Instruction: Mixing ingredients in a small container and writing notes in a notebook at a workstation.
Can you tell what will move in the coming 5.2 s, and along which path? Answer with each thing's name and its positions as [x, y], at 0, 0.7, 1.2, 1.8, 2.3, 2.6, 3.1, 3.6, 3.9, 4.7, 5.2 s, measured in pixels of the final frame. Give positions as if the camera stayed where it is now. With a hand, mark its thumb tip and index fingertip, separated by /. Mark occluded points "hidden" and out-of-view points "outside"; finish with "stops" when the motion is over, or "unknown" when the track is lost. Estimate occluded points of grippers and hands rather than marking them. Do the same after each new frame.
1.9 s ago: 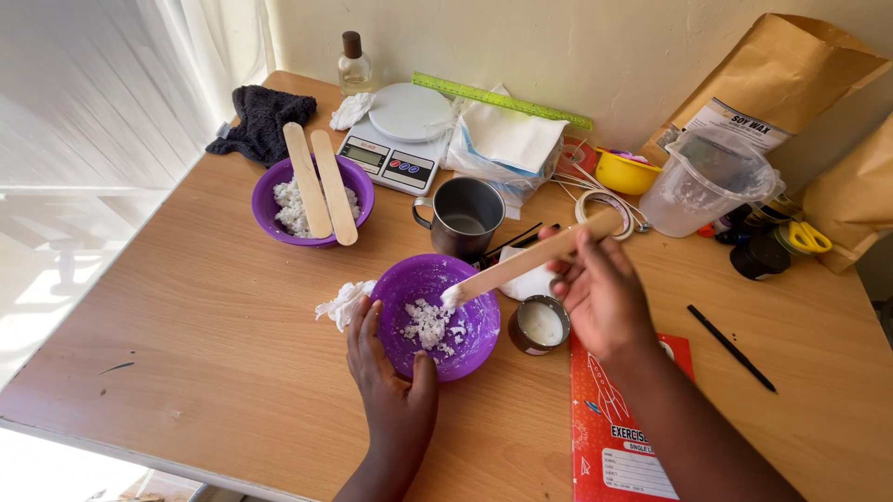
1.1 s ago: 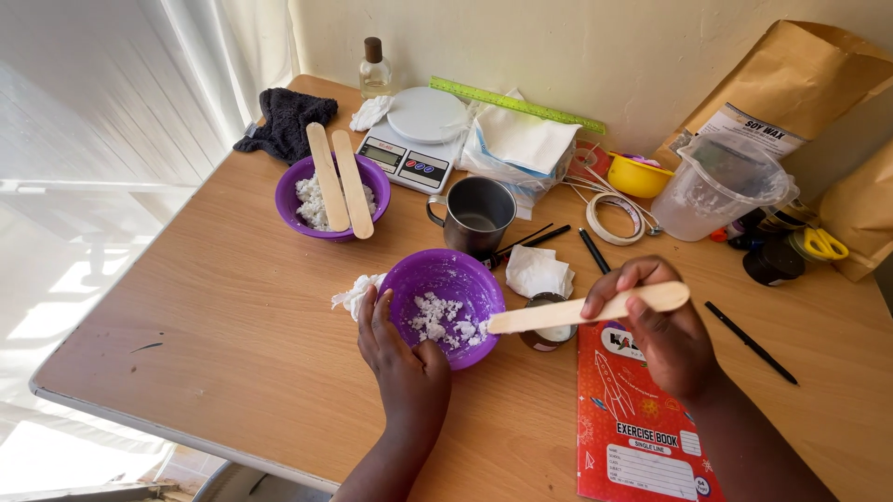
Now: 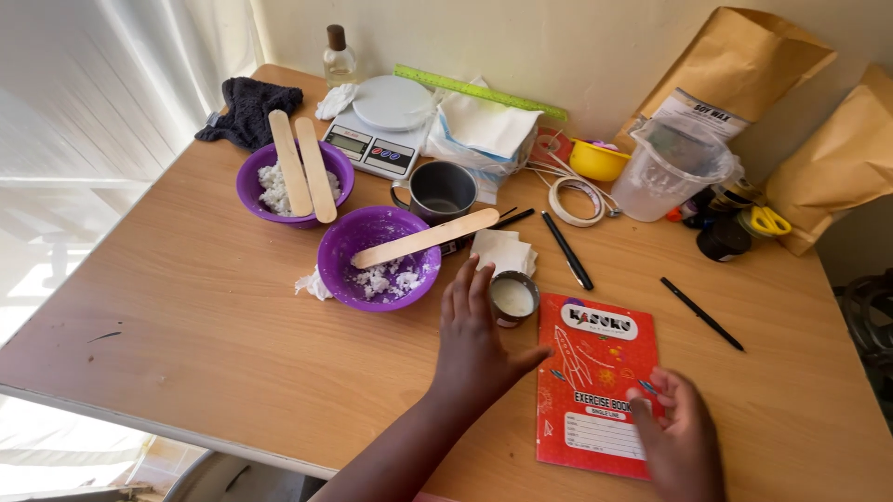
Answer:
red exercise book: [597, 383] [613, 390] [656, 425] [565, 428] [569, 423] [577, 419] [574, 418] [570, 413] [568, 414] [630, 411] [645, 396]
thin black pen: [702, 314] [702, 314] [702, 314] [702, 314] [702, 314] [702, 314] [699, 315] [679, 472] [660, 471] outside [685, 410]
left hand: [554, 349]/[490, 268] [602, 459]/[586, 396] [512, 399]/[532, 382] [452, 416]/[418, 365] [436, 409]/[431, 370] [435, 411]/[433, 373] [444, 410]/[400, 367] [412, 397]/[431, 394] [411, 408]/[425, 376] [527, 495]/[549, 413] [585, 495]/[614, 466]
right hand: [634, 395]/[652, 373] [650, 435]/[675, 404] outside/[647, 498] [627, 430]/[695, 406] [631, 429]/[702, 405] outside [718, 338]/[718, 321] [663, 435]/[694, 403] [641, 437]/[695, 405] outside [648, 373]/[629, 357]

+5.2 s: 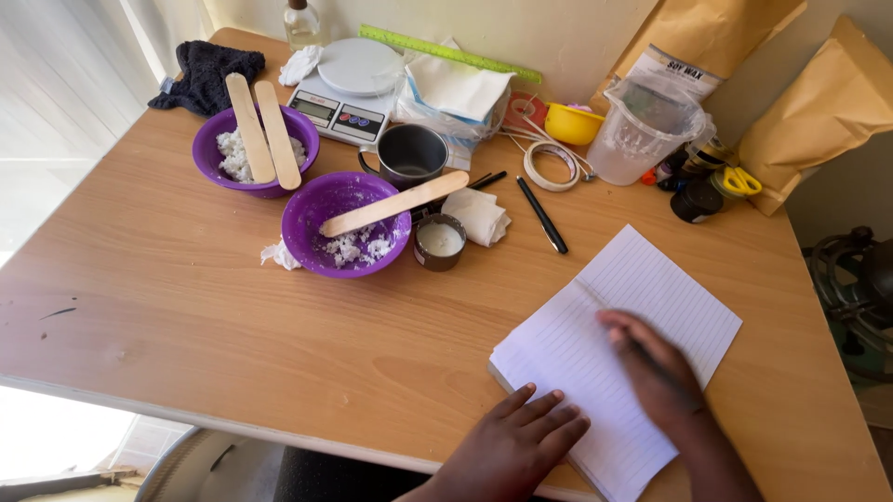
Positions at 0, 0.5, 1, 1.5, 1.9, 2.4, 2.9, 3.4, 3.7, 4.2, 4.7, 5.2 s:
thin black pen: [653, 365] [676, 366] [579, 331] [568, 350] [568, 349] [577, 350] [572, 351] [576, 353] [578, 351] [581, 348] [588, 345] [590, 345]
left hand: [555, 451]/[583, 422] [540, 434]/[526, 409] [523, 418]/[518, 410] [503, 414]/[517, 397] stops
right hand: [617, 332]/[601, 319] [629, 333]/[608, 327] [536, 348]/[534, 346] [512, 358]/[534, 367] [513, 357]/[536, 367] [520, 354]/[539, 364] [516, 357]/[538, 366] [518, 354]/[540, 365] [520, 351]/[540, 363] [523, 347]/[543, 359] [530, 341]/[549, 355] [531, 340]/[549, 354]

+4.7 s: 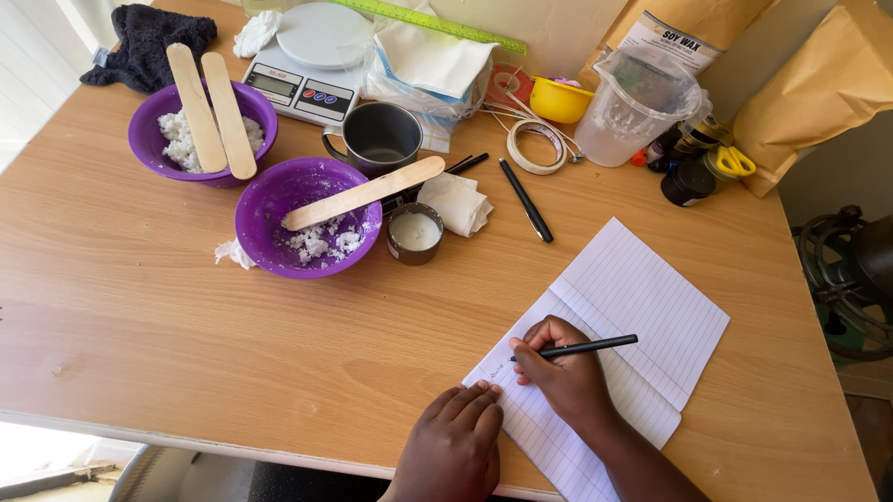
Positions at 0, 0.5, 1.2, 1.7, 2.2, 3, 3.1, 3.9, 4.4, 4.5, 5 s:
thin black pen: [573, 349] [575, 349] [577, 347] [577, 346] [579, 344] [566, 362] [561, 365] [564, 369] [569, 362] stops
right hand: [513, 340]/[533, 356] [513, 339]/[532, 355] [520, 337]/[538, 355] [521, 336]/[540, 351] [521, 331]/[539, 349] [501, 362]/[520, 372] [495, 368]/[518, 379] [498, 366]/[520, 380] [504, 359]/[525, 373] stops

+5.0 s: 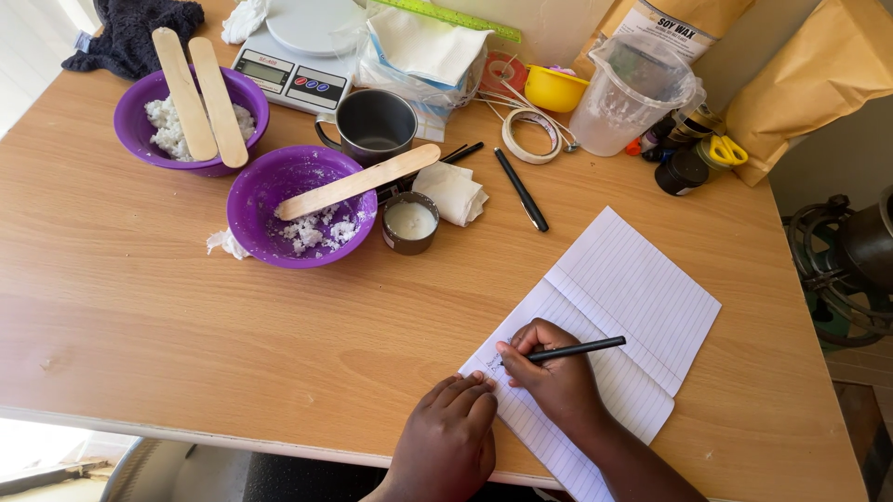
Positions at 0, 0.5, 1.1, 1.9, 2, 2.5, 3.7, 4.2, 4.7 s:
thin black pen: [564, 351] [565, 353] [566, 350] [573, 345] [573, 343] [575, 341] [585, 325] stops
right hand: [499, 347]/[522, 363] [505, 345]/[528, 362] [503, 342]/[525, 358] [511, 336]/[533, 353] [513, 335]/[538, 354] [514, 330]/[532, 347] [524, 322]/[545, 336] [523, 323]/[547, 340] [528, 320]/[551, 340]

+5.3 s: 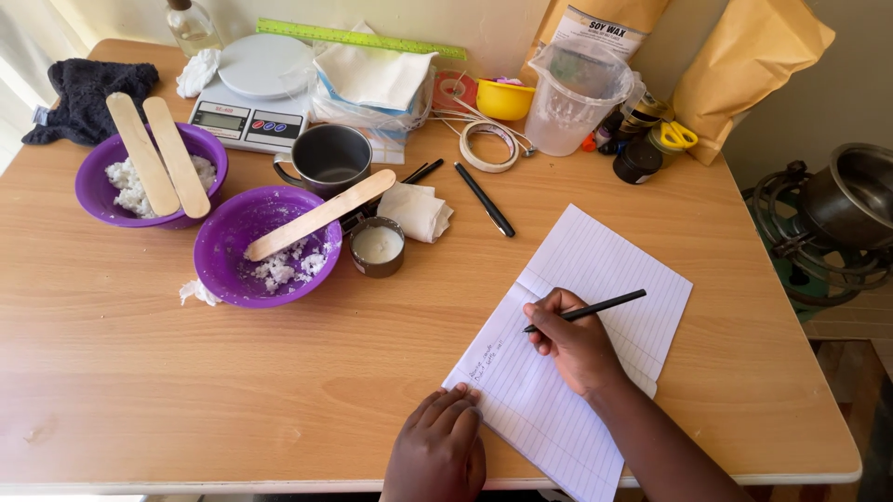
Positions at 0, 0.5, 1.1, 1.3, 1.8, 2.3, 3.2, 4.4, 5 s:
thin black pen: [585, 311] [539, 363] [540, 359] [543, 357] [531, 366] [559, 341] [540, 360] [549, 356] [555, 348]
right hand: [528, 308]/[551, 322] [475, 373]/[498, 377] [478, 369]/[502, 376] [478, 376]/[502, 373] [471, 376]/[495, 382] [500, 354]/[519, 355] [480, 371]/[507, 375] [489, 361]/[516, 372] [494, 351]/[519, 362]

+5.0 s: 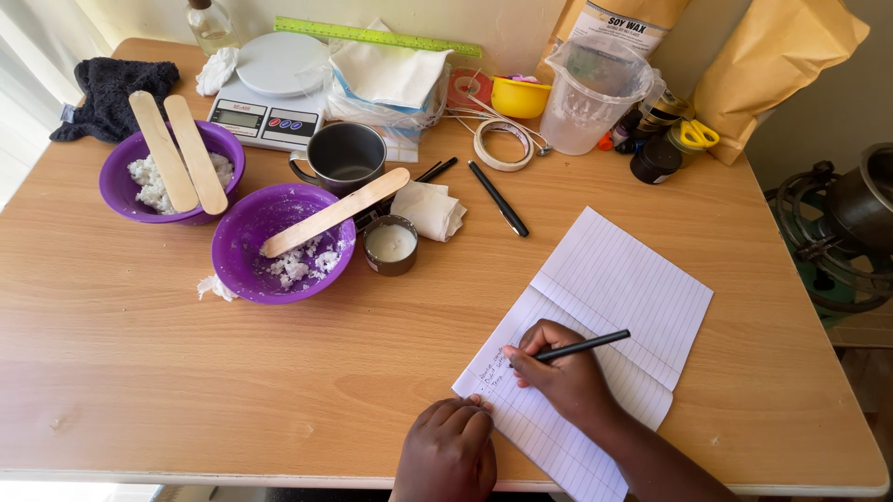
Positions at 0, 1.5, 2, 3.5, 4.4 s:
thin black pen: [568, 350] [570, 348] [570, 346] [582, 328] [579, 329]
right hand: [506, 351]/[530, 363] [509, 347]/[534, 362] [514, 343]/[538, 358] [522, 335]/[542, 339] [521, 332]/[546, 343]

